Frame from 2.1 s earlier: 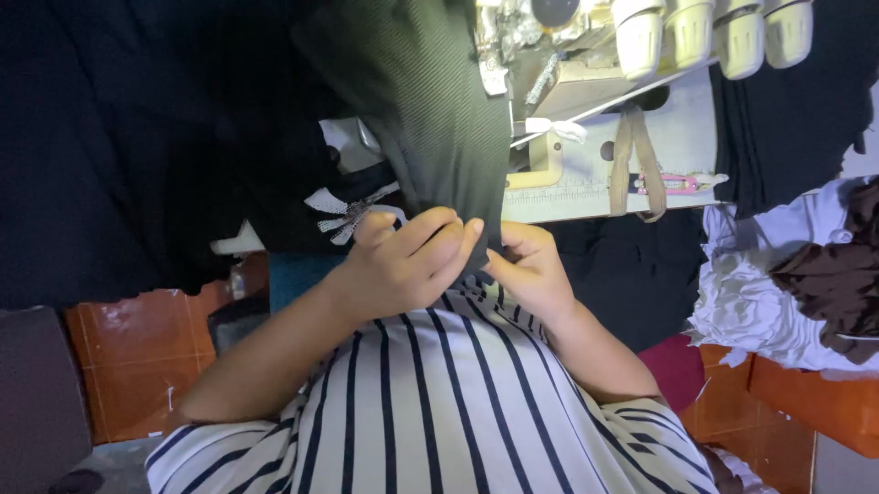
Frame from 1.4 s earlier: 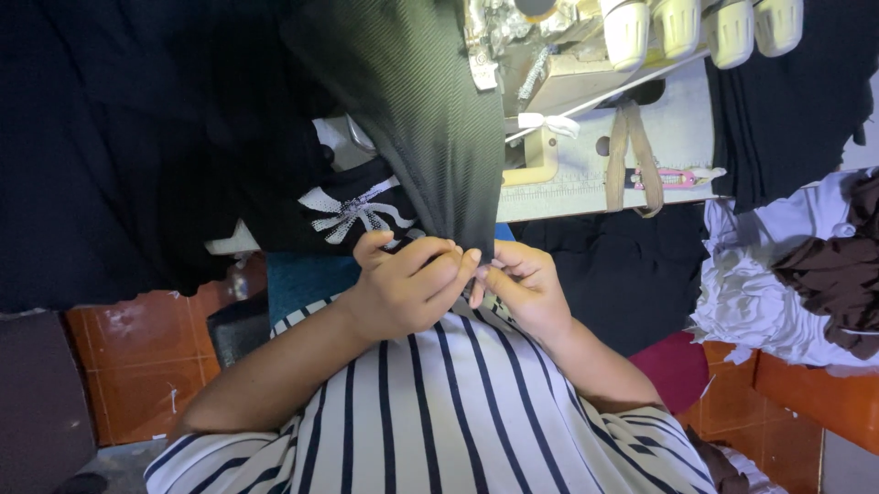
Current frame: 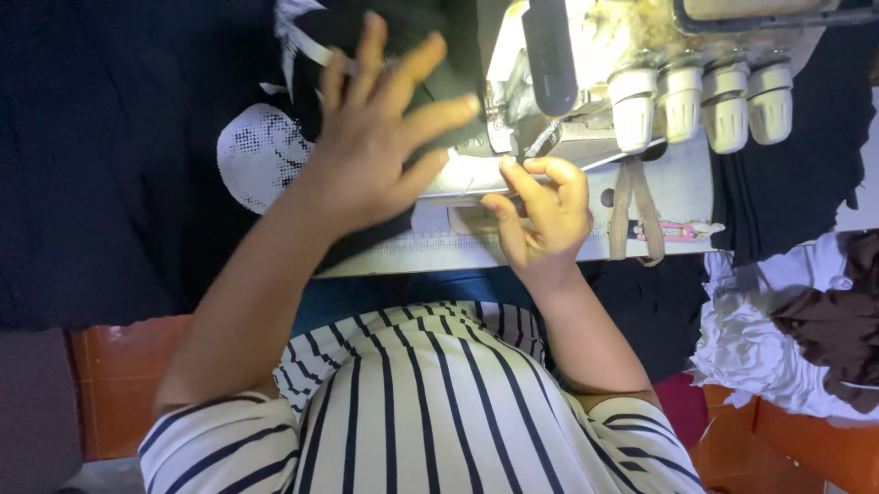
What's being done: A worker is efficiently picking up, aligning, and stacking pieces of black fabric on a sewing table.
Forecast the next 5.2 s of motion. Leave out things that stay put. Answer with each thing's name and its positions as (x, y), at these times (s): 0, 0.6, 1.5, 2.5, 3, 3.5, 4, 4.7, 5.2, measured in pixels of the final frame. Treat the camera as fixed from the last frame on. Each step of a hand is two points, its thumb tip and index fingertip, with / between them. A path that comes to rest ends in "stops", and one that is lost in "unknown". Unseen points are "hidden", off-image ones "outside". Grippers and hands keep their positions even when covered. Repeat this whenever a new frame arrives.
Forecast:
black shirt with white print: (330, 110) (376, 245) (651, 401) (626, 305) (650, 317) stops
black shirt with white print: hidden hidden hidden (125, 118) (115, 129) (338, 181) (487, 234) (506, 320) (343, 228)
left hand: (442, 152)/(470, 110) (420, 298)/(431, 262) (471, 376)/(484, 362) (30, 42)/outside (9, 23)/(33, 35) (6, 74)/(36, 104) (421, 243)/(434, 233) (360, 343)/(392, 311) (88, 93)/(50, 130)
right hand: (494, 197)/(509, 163) (465, 289)/(461, 285) (711, 438)/(671, 405) (563, 321)/(574, 301) (415, 349)/(400, 310) (454, 250)/(464, 198) (590, 219)/(591, 197) (636, 443)/(603, 372) (524, 332)/(523, 313)

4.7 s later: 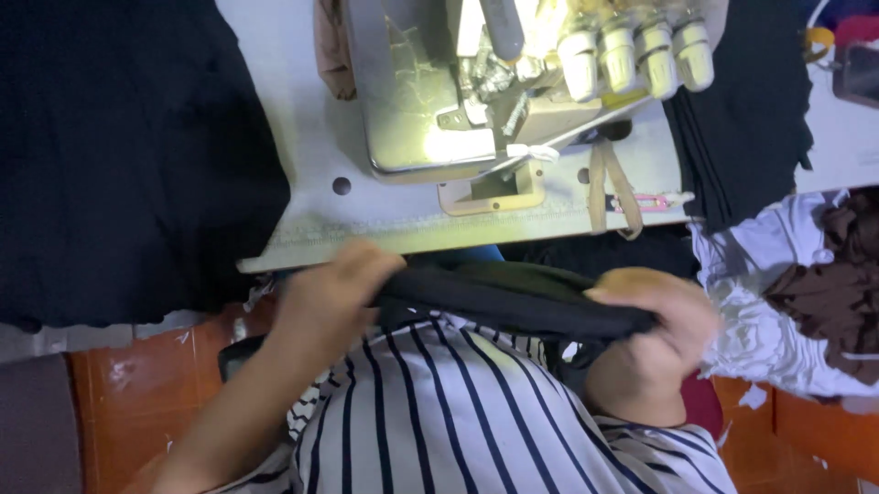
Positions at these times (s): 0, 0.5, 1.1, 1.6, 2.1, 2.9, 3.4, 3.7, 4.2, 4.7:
black shirt with white print: (508, 302) (348, 226) (392, 199) (349, 176) (349, 176) (349, 176) (315, 181) (320, 183) (334, 185) (333, 179)
black fabric sleeve piece: (742, 117) (742, 117) (742, 117) (759, 94) (604, 232) (434, 164) (423, 173) (425, 171) (455, 186) (457, 174)
left hand: (372, 301)/(400, 263) (152, 61)/(118, 96) outside (377, 111)/(364, 110) (605, 202)/(609, 210) (436, 90)/(426, 46) (419, 98)/(408, 65) (413, 99)/(419, 105) (489, 201)/(479, 142) (484, 199)/(490, 127)
right hand: (628, 352)/(594, 301) (521, 283)/(519, 268) (543, 231)/(545, 227) (744, 158)/(734, 152) (570, 284)/(572, 291) (460, 207)/(453, 198) (451, 217)/(452, 225) (463, 206)/(482, 197) (500, 245)/(510, 263) (497, 222)/(506, 240)

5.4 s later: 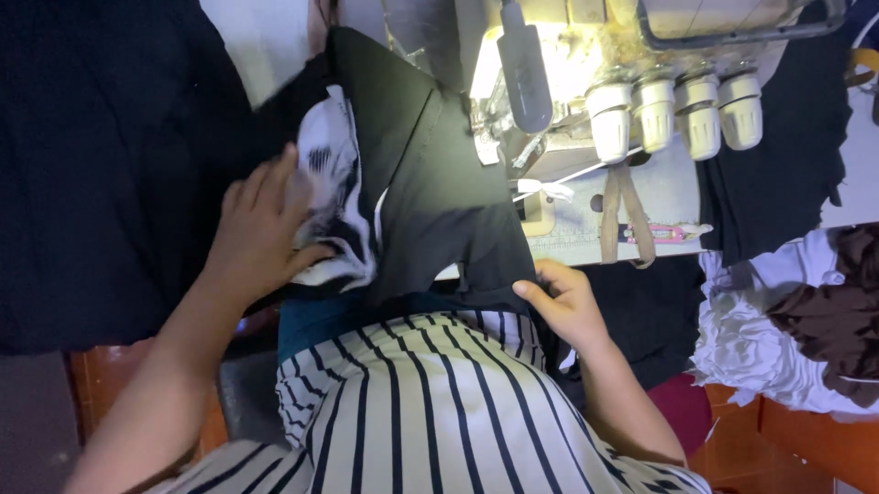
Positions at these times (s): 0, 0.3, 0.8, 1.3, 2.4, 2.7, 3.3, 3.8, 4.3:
black shirt with white print: (336, 185) (307, 149) (341, 130) (368, 168) (362, 170) (308, 180) (361, 156) (359, 168) (350, 171)
black fabric sleeve piece: (446, 206) (412, 210) (431, 209) (447, 220) (433, 155) (413, 144) (408, 134) (423, 151) (413, 141)
left hand: (332, 253)/(315, 175) (221, 124)/(168, 87) (398, 251)/(412, 255) (451, 314)/(442, 340) (346, 248)/(306, 215) (56, 133)/(78, 144) (406, 195)/(408, 183) (463, 269)/(455, 308) (474, 233)/(480, 266)
right hand: (514, 284)/(511, 281) (446, 301)/(441, 294) (462, 315)/(455, 310) (476, 328)/(474, 333) (501, 288)/(501, 298) (460, 307)/(454, 305) (475, 259)/(481, 244) (472, 292)/(476, 306) (478, 263)/(481, 291)

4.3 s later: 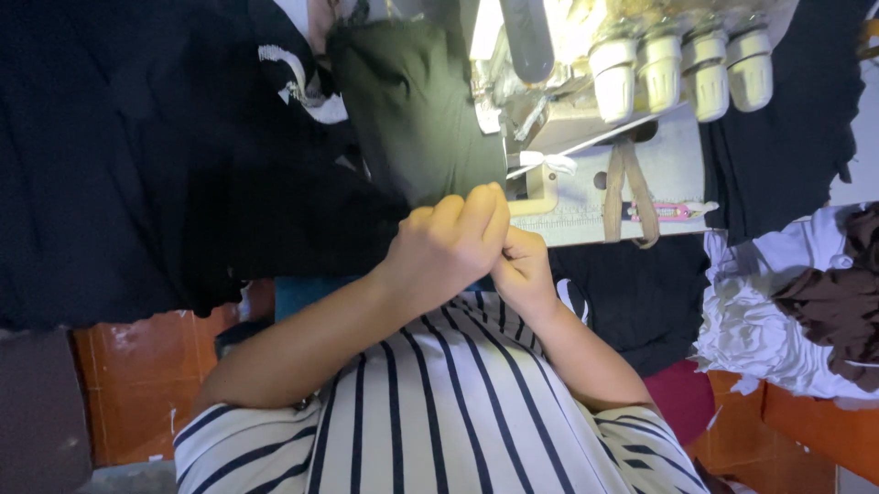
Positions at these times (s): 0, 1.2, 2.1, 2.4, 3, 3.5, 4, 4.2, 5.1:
black shirt with white print: (350, 151) (373, 166) (373, 163) (374, 157) (357, 132) (349, 139) (393, 216) (366, 202) (339, 274)
left hand: (473, 201)/(480, 236) (444, 271)/(464, 280) (463, 310)/(471, 316) (366, 244)/(339, 199) (465, 196)/(475, 190) (407, 115)/(411, 83) (389, 299)/(374, 283) (381, 258)/(363, 242) (144, 144)/(101, 119)
right hand: (478, 239)/(481, 267) (466, 302)/(468, 311) (481, 301)/(472, 289) (484, 325)/(469, 314) (502, 215)/(486, 208) (497, 182)/(510, 162) (549, 203)/(523, 190) (403, 261)/(385, 249) (570, 397)/(580, 397)

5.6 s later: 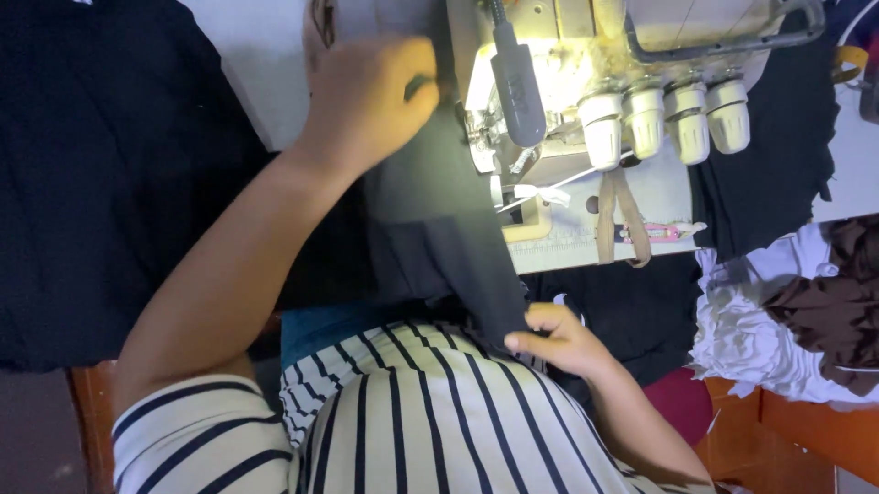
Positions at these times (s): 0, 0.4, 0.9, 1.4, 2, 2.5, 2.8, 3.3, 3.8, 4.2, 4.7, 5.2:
black shirt with white print: (412, 226) (411, 220) (399, 198) (399, 198) (399, 198) (321, 213) (315, 211) (322, 207) (327, 202) (327, 198) (349, 193) (328, 162)
black fabric sleeve piece: (772, 151) (772, 151) (792, 105) (584, 275) (432, 236) (423, 238) (427, 240) (455, 258) (463, 244) (465, 230) (445, 212) (416, 237)
left hand: (431, 82)/(423, 86) (414, 82)/(406, 67) (458, 273)/(457, 271) (596, 285)/(607, 263) (441, 145)/(429, 104) (437, 145)/(423, 121) (431, 151)/(431, 163) (495, 288)/(480, 204) (487, 254)/(483, 201) (479, 245)/(486, 190) (401, 250)/(396, 161) (208, 177)/(210, 179)
right hand: (507, 340)/(535, 349) (703, 202)/(710, 206) (832, 143)/(827, 136) (560, 380)/(594, 328) (452, 260)/(456, 264) (445, 286)/(466, 305) (450, 280)/(480, 286) (494, 305)/(511, 324) (500, 287)/(513, 309) (499, 272)/(517, 297) (514, 286)/(521, 296) (432, 317)/(425, 301)

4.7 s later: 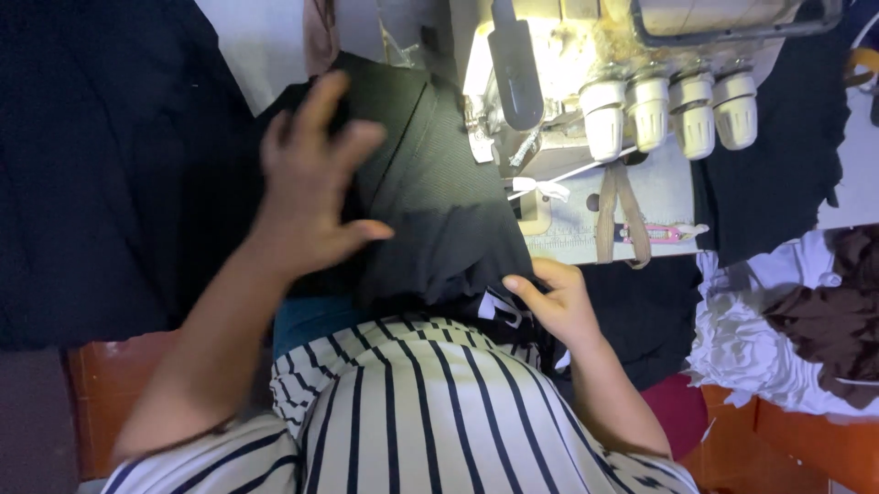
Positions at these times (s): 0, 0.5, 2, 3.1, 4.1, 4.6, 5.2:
black shirt with white print: (343, 178) (323, 146) (361, 159) (361, 171) (368, 162) (368, 156) (388, 165)
black fabric sleeve piece: (439, 199) (407, 220) (429, 158) (420, 142) (436, 147) (422, 122) hidden
left hand: (391, 233)/(388, 141) (196, 153)/(199, 156) (452, 240)/(459, 280) unknown
right hand: (508, 276)/(515, 286) (422, 304)/(415, 287) (481, 243)/(484, 262) (446, 298)/(464, 305) (474, 273)/(472, 282) (475, 258)/(479, 278) (448, 265)/(437, 267)

